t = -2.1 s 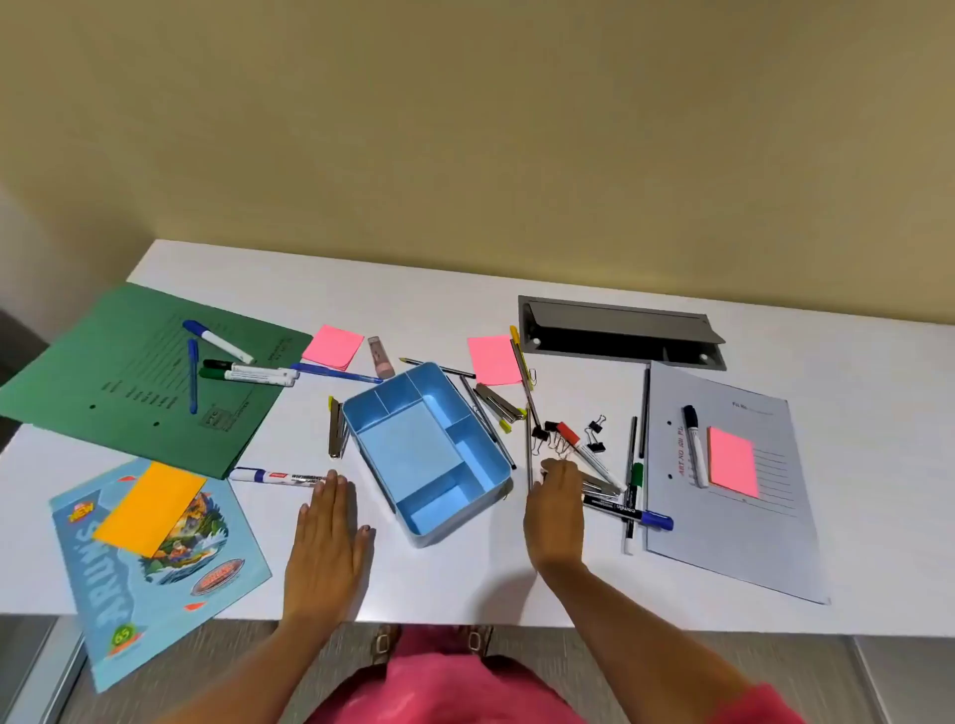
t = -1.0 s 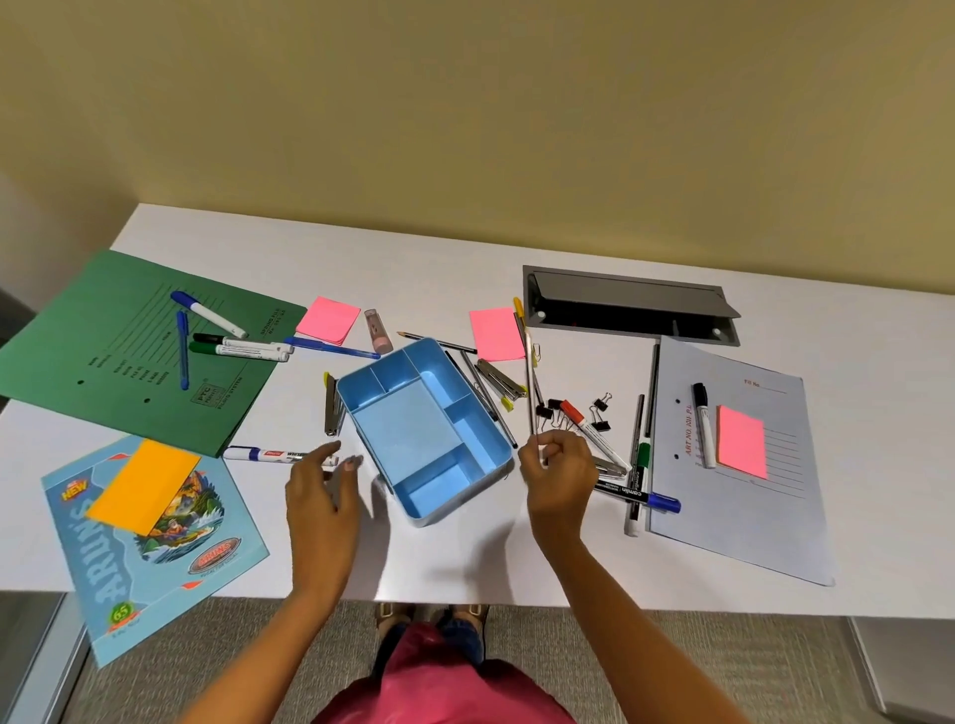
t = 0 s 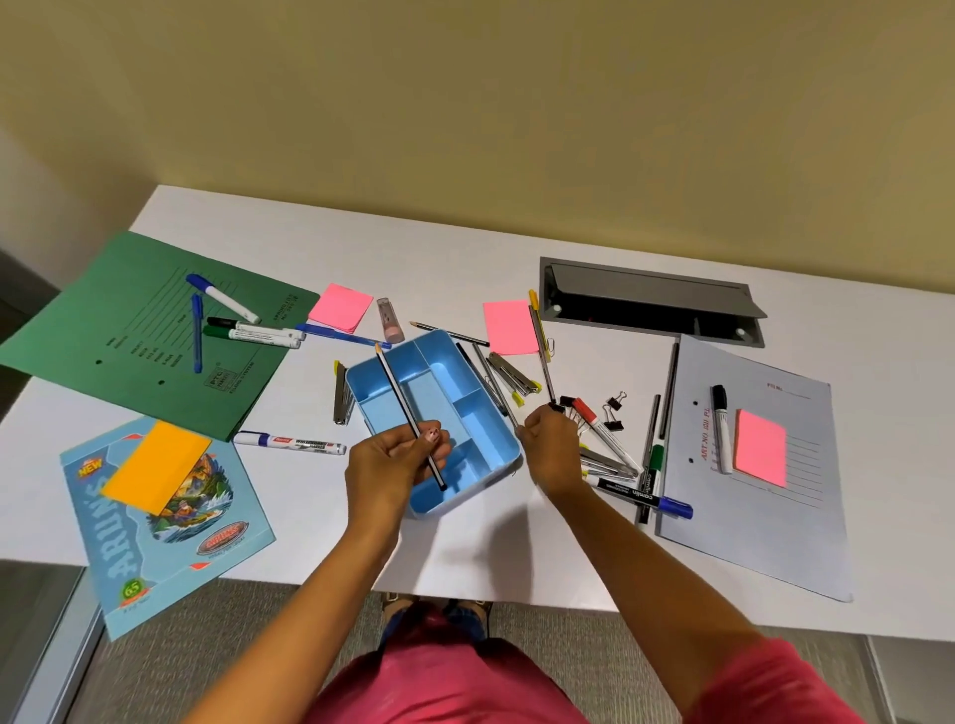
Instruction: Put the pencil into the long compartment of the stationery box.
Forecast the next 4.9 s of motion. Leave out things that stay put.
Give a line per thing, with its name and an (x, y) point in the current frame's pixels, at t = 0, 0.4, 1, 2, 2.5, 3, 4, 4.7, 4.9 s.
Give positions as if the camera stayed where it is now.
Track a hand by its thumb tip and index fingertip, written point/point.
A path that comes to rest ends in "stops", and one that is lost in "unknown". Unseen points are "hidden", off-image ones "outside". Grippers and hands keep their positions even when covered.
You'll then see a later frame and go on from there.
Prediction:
black and grey striped pencil: (410, 418) (419, 417) (448, 399) (455, 402) (410, 401) (392, 409) (500, 417) (495, 417) (471, 410)
black and grey striped pencil: (497, 388) (499, 389) (458, 368) (464, 391) (512, 376) (517, 424) (478, 394) stops
left hand: (435, 434)/(438, 427) (444, 433)/(446, 427) (467, 411)/(473, 405) (472, 430)/(472, 415) (426, 431)/(427, 412) (412, 436)/(413, 417) (486, 461)/(491, 446) (455, 437)/(459, 414) (449, 440)/(455, 416)
right hand: (522, 427)/(529, 428) (525, 431)/(529, 432) (494, 451)/(495, 444) (472, 379)/(472, 372) (514, 364)/(514, 364) (514, 425)/(516, 435) (477, 417)/(477, 422) (484, 408)/(492, 408) (509, 379)/(510, 378)

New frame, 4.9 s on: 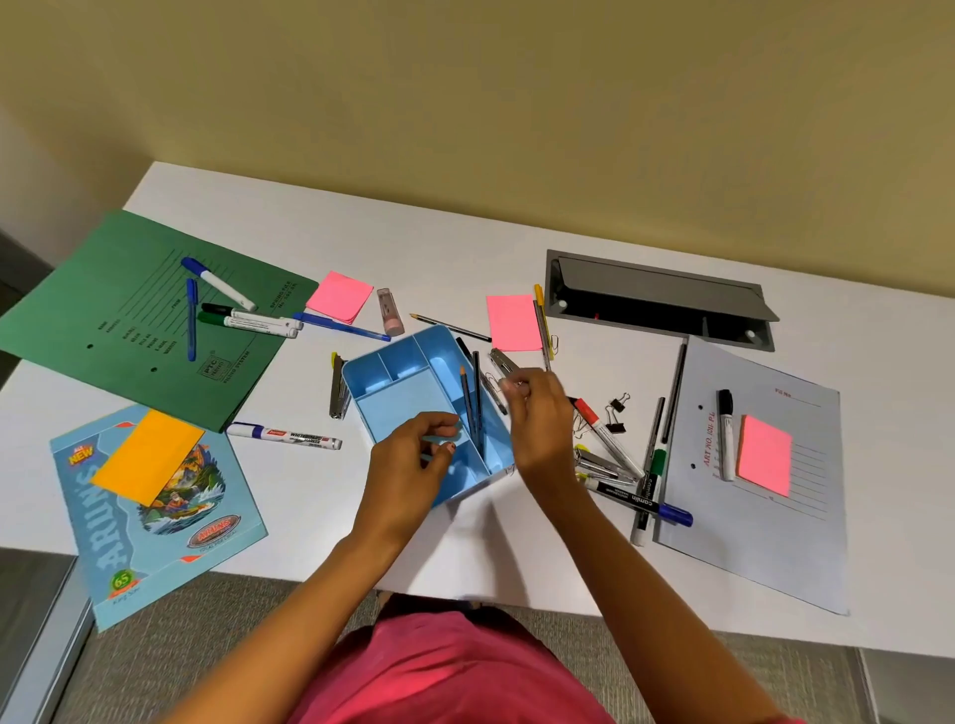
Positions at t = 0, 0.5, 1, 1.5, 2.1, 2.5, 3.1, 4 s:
black and grey striped pencil: (543, 343) (542, 344) (516, 318) (497, 378) (488, 431) (487, 422) hidden hidden
black and grey striped pencil: (654, 440) (654, 440) (654, 440) (654, 440) (654, 440) (657, 437) (569, 373) (497, 415)
left hand: (446, 442)/(454, 417) (444, 428)/(453, 407) (477, 406)/(479, 388) (500, 386)/(507, 375) (497, 402)/(488, 389) (486, 386)/(475, 354) (558, 394)/(560, 375) (487, 389)/(479, 374)
right hand: (510, 380)/(512, 379) (549, 379)/(558, 376) (517, 409)/(521, 403) (541, 422)/(538, 404) (655, 455)/(651, 451) (655, 437)/(668, 437) (563, 411)/(570, 402) (692, 411)/(690, 413)

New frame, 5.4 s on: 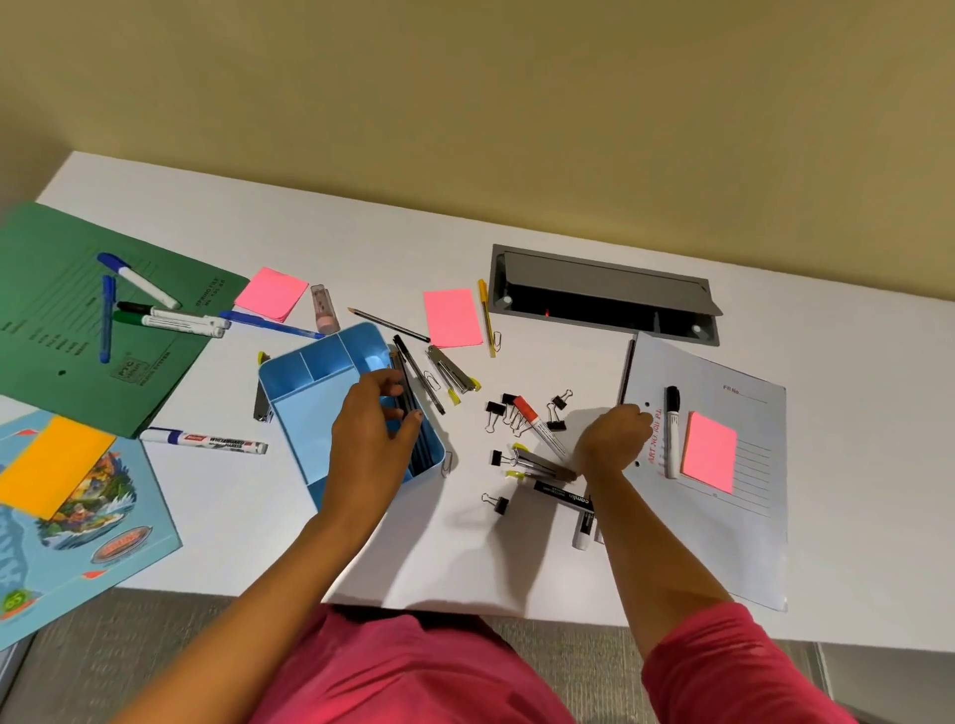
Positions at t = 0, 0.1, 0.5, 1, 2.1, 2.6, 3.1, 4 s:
black and grey striped pencil: (624, 382) (614, 381) (491, 349) (376, 335) hidden hidden hidden hidden
black and grey striped pencil: (389, 324) (389, 324) (389, 324) (389, 324) (391, 320) (375, 285) (388, 390) (386, 383)
left hand: (415, 409)/(402, 375) (414, 410)/(403, 378) (417, 394)/(414, 375) (401, 368)/(393, 371) (364, 369)/(359, 341) (360, 324)/(349, 293) (392, 379)/(390, 372) (347, 388)/(352, 357)
right hand: (606, 423)/(627, 416) (605, 416)/(623, 414) (501, 404)/(495, 398) (443, 381)/(438, 382) (424, 336)/(425, 329) (406, 341)/(405, 330) (416, 418)/(414, 406) (370, 383)/(378, 365)

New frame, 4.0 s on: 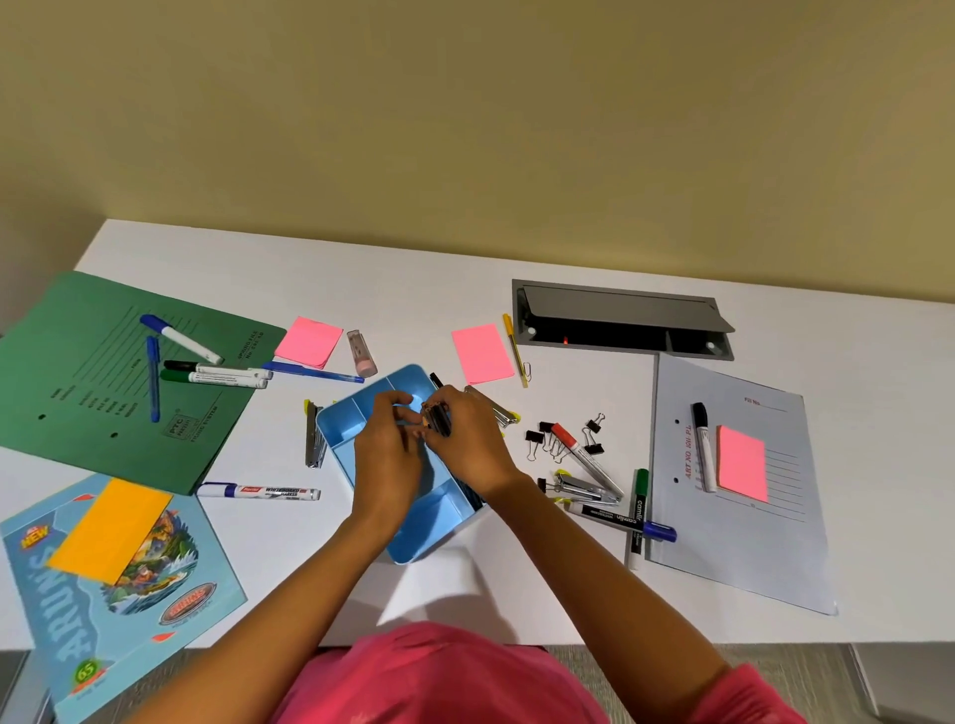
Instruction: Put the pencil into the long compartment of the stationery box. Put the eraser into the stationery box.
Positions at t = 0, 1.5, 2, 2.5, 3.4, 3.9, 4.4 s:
black and grey striped pencil: (442, 422) (498, 493) (489, 492) (480, 492) stops
pink eraser in clear case: (361, 354) (361, 354) (361, 354) (361, 354) (360, 343) (455, 327) (478, 417)
left hand: (405, 431)/(408, 400) (465, 492)/(474, 465) (473, 501)/(489, 476) (426, 470)/(442, 449) (447, 488)/(459, 469) (450, 468)/(463, 439) (528, 540)/(520, 489)
right hand: (425, 423)/(430, 405) (489, 501)/(485, 488) (486, 510)/(486, 488) (468, 429)/(469, 419) (364, 354)/(374, 342) (442, 346)/(451, 328) (481, 408)/(482, 410)

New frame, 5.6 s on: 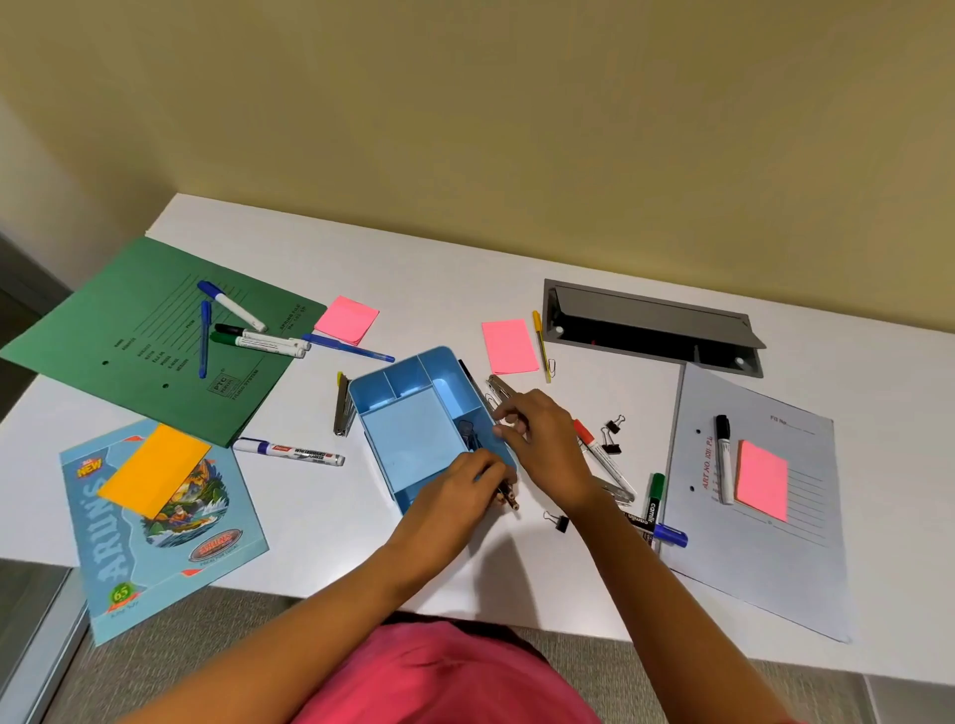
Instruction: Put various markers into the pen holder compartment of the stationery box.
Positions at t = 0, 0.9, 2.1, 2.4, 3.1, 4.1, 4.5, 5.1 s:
red-capped white marker: (601, 455) (586, 428) (395, 373) (394, 371) (387, 367) stops
blue-capped marker with black label: (649, 528) (649, 528) (649, 528) (626, 510) (571, 424) (405, 339) (409, 358) (409, 358)
green-capped marker with black label: (652, 509) (652, 509) (652, 509) (652, 509) (652, 509) (652, 509) (646, 500) (515, 372)
left hand: (487, 511)/(508, 478) (519, 475)/(519, 456) (402, 388)/(394, 378) (406, 385)/(395, 352) (541, 441)/(553, 407) (417, 350)/(410, 327) (407, 353)/(411, 324) (472, 377)/(470, 343)
right hand: (502, 426)/(499, 416) (578, 433)/(587, 432) (635, 465)/(635, 461) (664, 533)/(659, 502) (570, 441)/(590, 433) (632, 492)/(644, 484) (644, 516)/(659, 522) (524, 407)/(523, 395)

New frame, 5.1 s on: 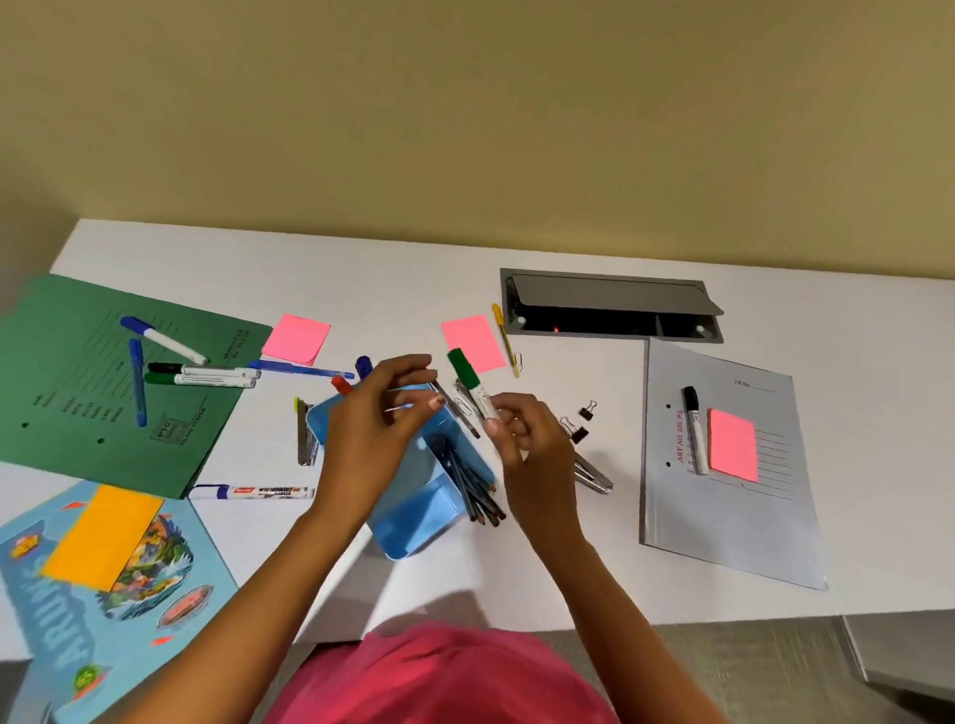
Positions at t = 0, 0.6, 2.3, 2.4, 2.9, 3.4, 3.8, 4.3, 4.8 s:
green-capped marker with black label: (477, 391) (344, 353) hidden hidden (335, 393) stops
black-capped white marker: (204, 370) (204, 370) (230, 376) (244, 364) (311, 332) (379, 362) (373, 376) hidden hidden
green-capped white marker: (200, 379) (200, 379) (215, 383) (228, 370) (236, 347) (220, 393) (268, 403) (330, 397) (364, 388)
left hand: (434, 399)/(427, 362) (354, 358)/(340, 332) (247, 382)/(235, 387) (257, 378)/(251, 380) (278, 378)/(272, 356) (265, 413)/(260, 400) (303, 422)/(303, 403) (320, 442)/(322, 403) (249, 470)/(186, 502)
right hand: (493, 419)/(490, 407) (425, 425)/(420, 399) (338, 329)/(323, 327) (334, 330)/(317, 328) (306, 321)/(307, 315) (375, 371)/(377, 369) (371, 379)/(376, 351) (353, 385)/(340, 377) (373, 374)/(358, 376)

